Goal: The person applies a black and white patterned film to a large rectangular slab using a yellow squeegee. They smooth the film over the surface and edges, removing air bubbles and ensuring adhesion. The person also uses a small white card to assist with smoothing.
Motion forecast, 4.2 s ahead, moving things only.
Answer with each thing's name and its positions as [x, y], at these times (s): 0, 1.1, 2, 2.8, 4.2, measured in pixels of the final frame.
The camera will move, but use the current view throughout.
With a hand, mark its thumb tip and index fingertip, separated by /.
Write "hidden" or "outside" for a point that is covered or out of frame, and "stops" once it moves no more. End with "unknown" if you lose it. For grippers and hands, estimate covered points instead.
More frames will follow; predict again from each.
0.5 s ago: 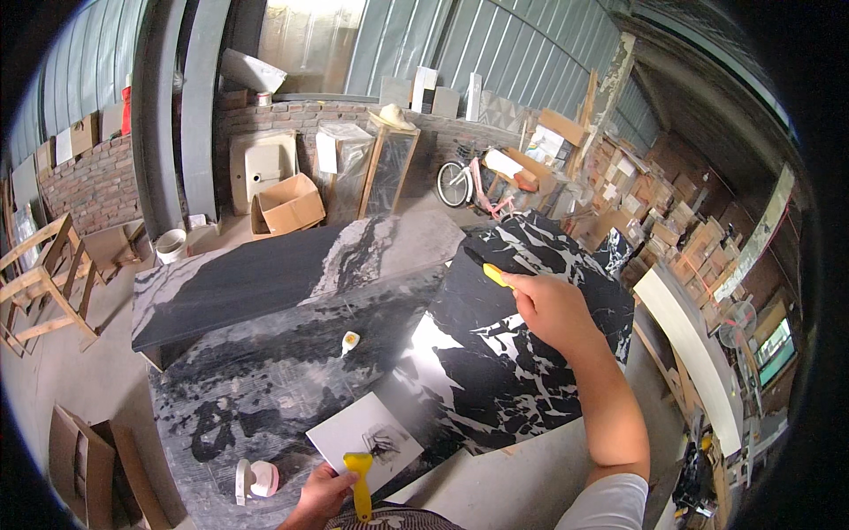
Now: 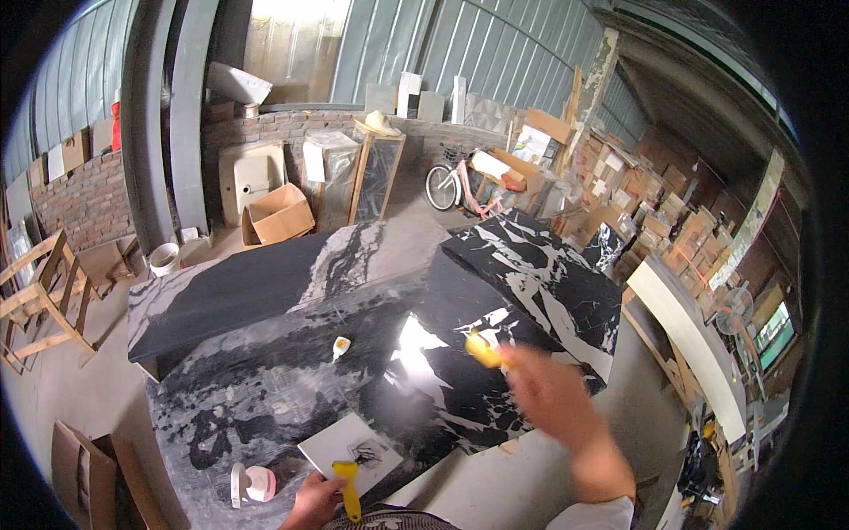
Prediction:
yellow squeegee: [483, 350] [513, 301] [509, 298] [515, 303] [472, 290]
small white square card: [350, 452] [340, 468] stops
left hand: [343, 480]/[346, 471] [336, 490]/[333, 492] [334, 488]/[331, 488] stops
right hand: [513, 376]/[502, 355] [533, 328]/[523, 304] [532, 317]/[518, 300] [540, 319]/[525, 308] [474, 309]/[463, 308]

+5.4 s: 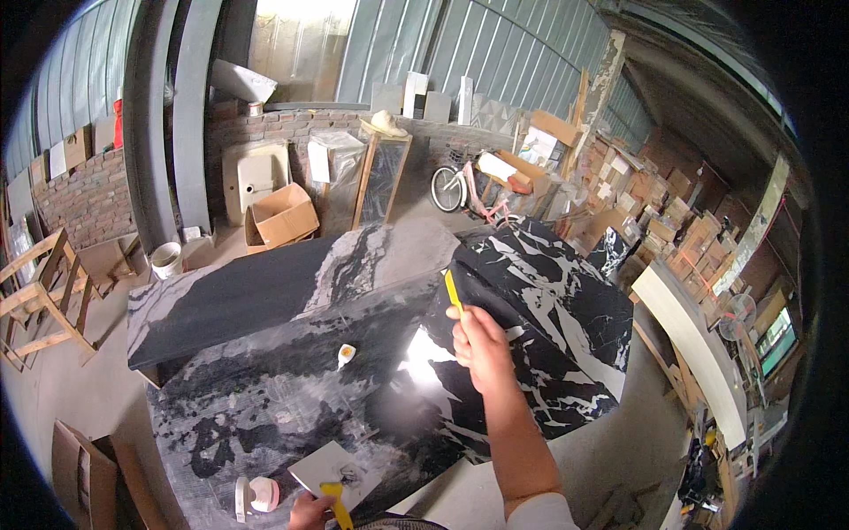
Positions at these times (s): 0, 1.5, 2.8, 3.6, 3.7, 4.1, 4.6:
yellow squeegee: [452, 291] [506, 301] [552, 348] [427, 500] [431, 501] [452, 508] [477, 512]
small white square card: [334, 474] [339, 474] [331, 475] [319, 477] [315, 478] [298, 475] [332, 496]
yellow scraper with wide blade: [337, 502] [341, 502] [333, 501] [316, 496] [308, 498] [290, 496] [364, 508]
left hand: [332, 498]/[332, 493] [333, 496]/[332, 495] [331, 496]/[328, 495] [316, 497]/[311, 496] [310, 497]/[305, 496] [289, 499]/[284, 497] [369, 512]/[374, 518]
right hand: [466, 315]/[452, 313] [532, 319]/[520, 302] [574, 374]/[570, 358] [438, 513]/[437, 501] [439, 513]/[439, 502] [463, 517]/[463, 511] [490, 523]/[487, 514]

